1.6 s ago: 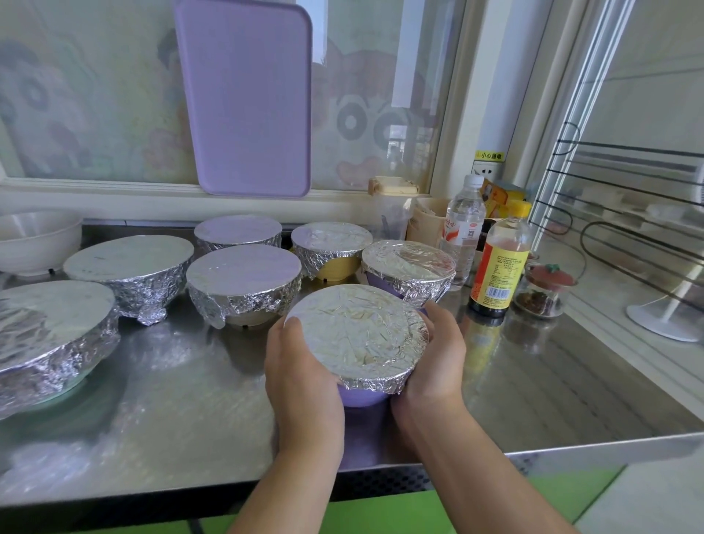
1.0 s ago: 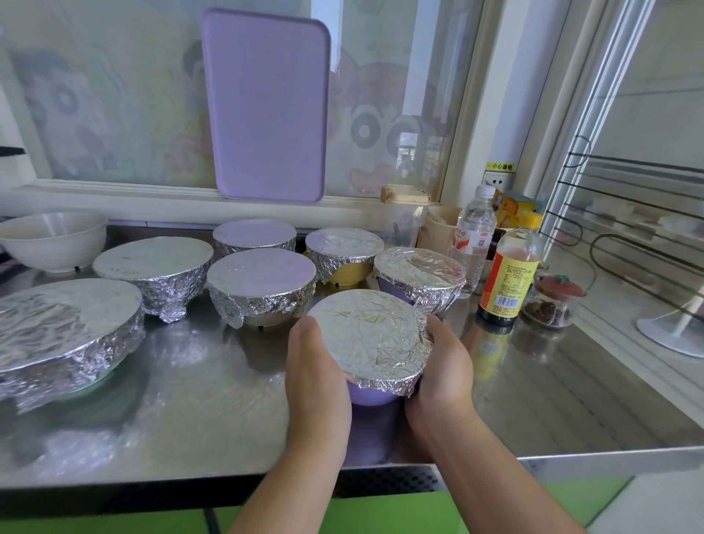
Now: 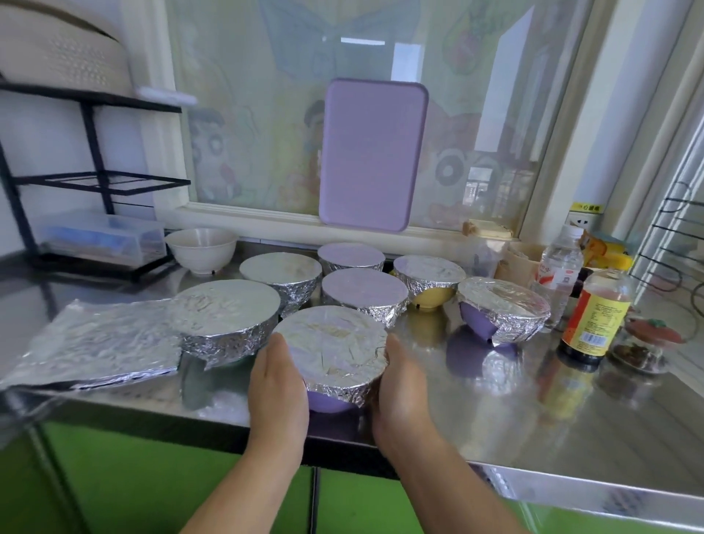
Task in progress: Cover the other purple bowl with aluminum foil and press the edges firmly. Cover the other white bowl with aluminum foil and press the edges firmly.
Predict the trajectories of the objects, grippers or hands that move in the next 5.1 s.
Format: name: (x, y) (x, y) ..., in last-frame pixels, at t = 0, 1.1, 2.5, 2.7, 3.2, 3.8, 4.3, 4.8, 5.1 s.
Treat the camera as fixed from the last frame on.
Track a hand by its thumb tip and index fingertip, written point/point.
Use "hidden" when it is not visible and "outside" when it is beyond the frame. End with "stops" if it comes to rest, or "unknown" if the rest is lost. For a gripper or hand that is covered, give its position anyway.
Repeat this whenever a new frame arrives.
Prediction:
foil-covered purple bowl: (331, 358) (277, 339) (270, 326) stops
white bowl with chopped carrots: (201, 250) (201, 250) (204, 251) (205, 252) (265, 201) (495, 351) (477, 389) stops
left hand: (272, 336)/(294, 330) (217, 318)/(236, 317) (170, 233)/(165, 242) (179, 240)/(173, 247) (232, 187)/(224, 201) (487, 358)/(483, 368) (383, 312)/(370, 330) (251, 245)/(243, 262) (245, 242)/(244, 252)
right hand: (385, 338)/(355, 336) (320, 317)/(296, 314) (226, 233)/(226, 240) (230, 242)/(225, 248) (287, 199)/(286, 202) (575, 370)/(567, 370) (505, 314)/(520, 280) (299, 275)/(318, 264) (290, 281)/(320, 266)

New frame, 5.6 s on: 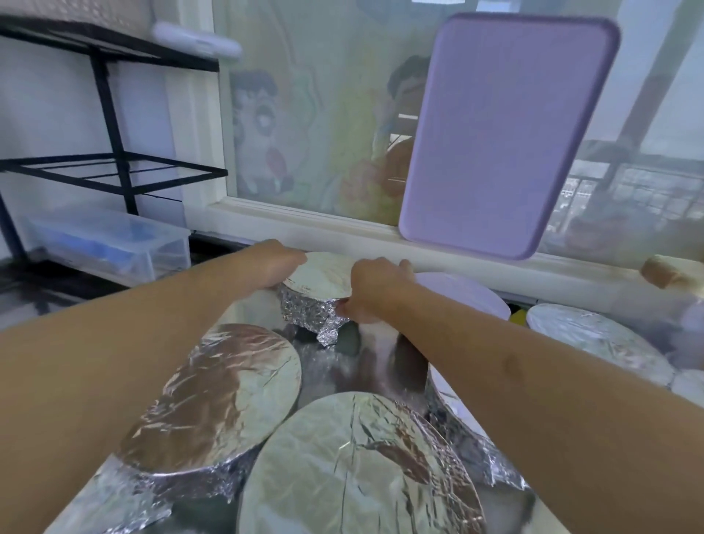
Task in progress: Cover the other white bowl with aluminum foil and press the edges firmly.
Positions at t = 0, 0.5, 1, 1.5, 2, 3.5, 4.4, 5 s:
foil-covered green bowl: (211, 413) (211, 413) (208, 404) (232, 326) (215, 323) stops
foil-covered white bowl: (468, 429) (468, 429) (468, 429) (468, 429) (468, 429) (514, 417) (455, 403) (462, 410)
left hand: (304, 260)/(292, 272) (219, 278)/(203, 296) (133, 351)/(118, 377) (182, 296)/(166, 317) (212, 346)/(198, 375) (479, 377)/(451, 406) (394, 352)/(372, 378) (320, 434)/(326, 396)
right hand: (345, 303)/(362, 298) (353, 309)/(360, 317) (311, 370)/(303, 369) (288, 310)/(291, 318) (375, 340)/(384, 350) (576, 399)/(595, 418) (528, 409)/(549, 404) (389, 439)/(386, 391)

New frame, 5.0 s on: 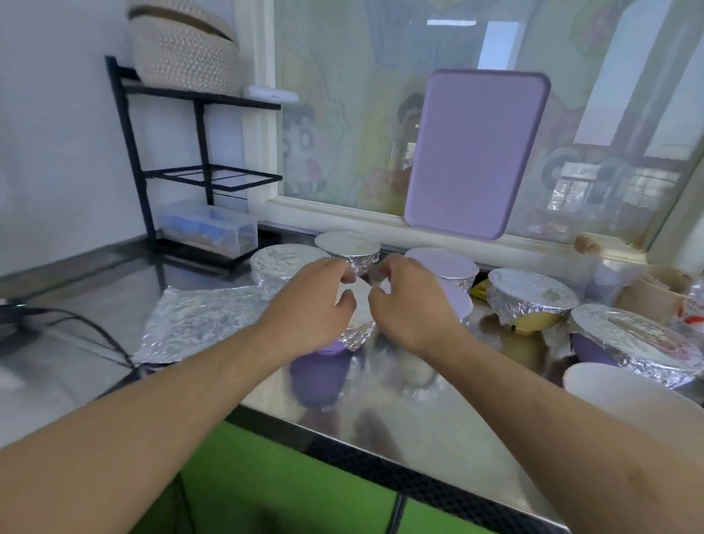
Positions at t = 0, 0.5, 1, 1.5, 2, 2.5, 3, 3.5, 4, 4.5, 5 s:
aluminum foil sheet: (198, 322) (188, 319) (166, 312) (175, 303) (462, 306) (667, 417) (582, 394) (576, 402) (560, 439) (574, 447) (574, 438)
left hand: (349, 290)/(351, 279) (137, 335)/(127, 333) (135, 318)/(128, 324) (118, 278)/(132, 283) (384, 319)/(385, 322) (600, 382)/(569, 389) (501, 353)/(498, 385) (478, 338)/(469, 354) (565, 380)/(543, 343) (564, 378)/(553, 333) (572, 348)/(550, 341)
right hand: (379, 289)/(379, 276) (192, 366)/(200, 363) (187, 351)/(193, 341) (250, 320)/(245, 329) (527, 311)/(532, 330) outside (661, 395)/(678, 430) (653, 395)/(671, 436) (569, 376)/(557, 376) (559, 369)/(548, 355) (558, 356)/(534, 338)

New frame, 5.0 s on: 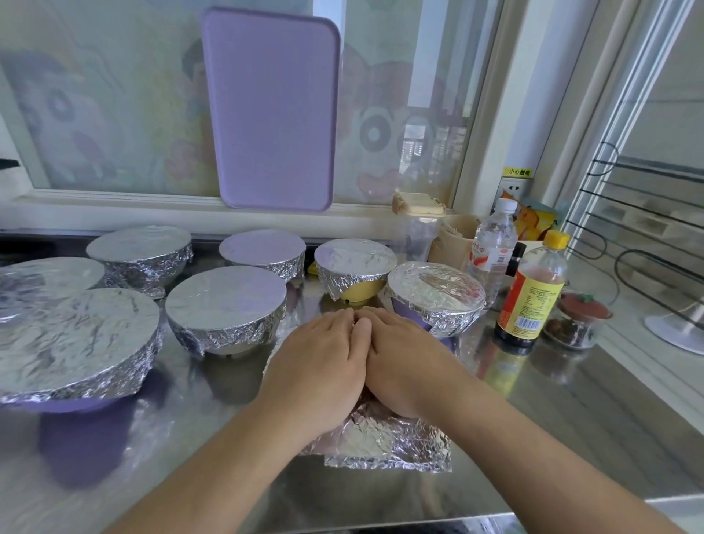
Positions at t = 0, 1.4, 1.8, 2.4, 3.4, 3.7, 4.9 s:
aluminum foil sheet: (372, 427) (388, 428) (380, 431) (377, 427) (367, 339) (364, 410) (376, 444)
left hand: (364, 328)/(359, 318) (394, 352)/(366, 319) (380, 337)/(374, 311) (376, 343)/(362, 305) (402, 354)/(355, 315) (378, 345)/(361, 299) (386, 356)/(370, 305)
right hand: (359, 337)/(346, 318) (357, 343)/(349, 325) (354, 349)/(345, 316) (355, 348)/(343, 326) (379, 345)/(376, 327) (365, 358)/(368, 332) (369, 364)/(355, 322)

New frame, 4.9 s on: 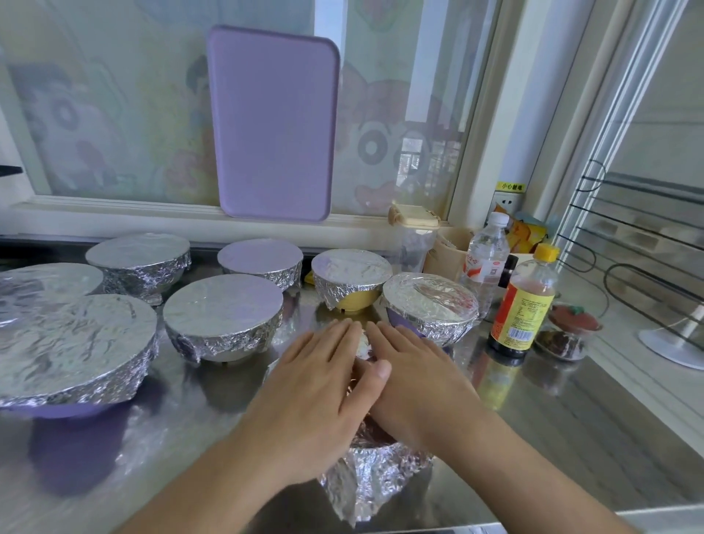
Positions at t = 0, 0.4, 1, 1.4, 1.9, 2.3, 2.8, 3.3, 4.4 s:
aluminum foil sheet: (368, 451) (366, 459) (367, 456) (353, 426) (355, 421) (351, 442) (359, 430) (353, 418) (342, 407)
left hand: (379, 363)/(365, 314) (361, 356)/(347, 328) (369, 361)/(357, 321) (354, 341)/(340, 317) (354, 330)/(350, 333) (338, 355)/(335, 365) (353, 329)/(351, 357) (332, 329)/(339, 349) (310, 334)/(311, 364)
right hand: (363, 371)/(350, 330) (364, 356)/(365, 329) (343, 372)/(330, 326) (356, 348)/(343, 334) (361, 338)/(340, 338) (373, 361)/(368, 380) (369, 349)/(363, 338) (368, 347)/(360, 354) (369, 335)/(373, 337)

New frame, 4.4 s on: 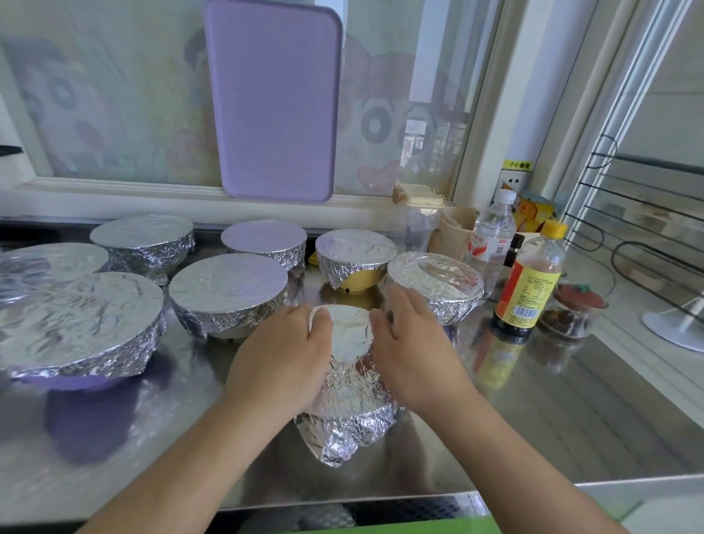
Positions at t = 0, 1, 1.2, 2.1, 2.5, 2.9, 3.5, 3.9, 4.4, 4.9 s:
white bowl with chopped carrots: hidden (340, 419) (344, 419) (347, 381) (350, 378) (349, 382) (349, 376) (348, 378) (344, 377) (342, 375)
aluminum foil sheet: (348, 380) (343, 367) (342, 368) (347, 356) (348, 341) (349, 345) (343, 338) (347, 340) (344, 337) (337, 336)
left hand: (315, 309)/(316, 338) (309, 312)/(313, 332) (301, 302)/(310, 322) (305, 325)/(304, 302) (312, 313)/(305, 290) (320, 328)/(303, 294) (312, 318)/(298, 294) (333, 343)/(342, 307) (337, 370)/(332, 309) (322, 372)/(324, 311)
right hand: (374, 311)/(377, 313) (367, 310)/(369, 340) (374, 308)/(368, 319) (403, 324)/(391, 305) (400, 313)/(387, 296) (397, 318)/(386, 304) (347, 290)/(341, 303) (350, 358)/(343, 318) (356, 374)/(344, 349) (368, 365)/(352, 338)

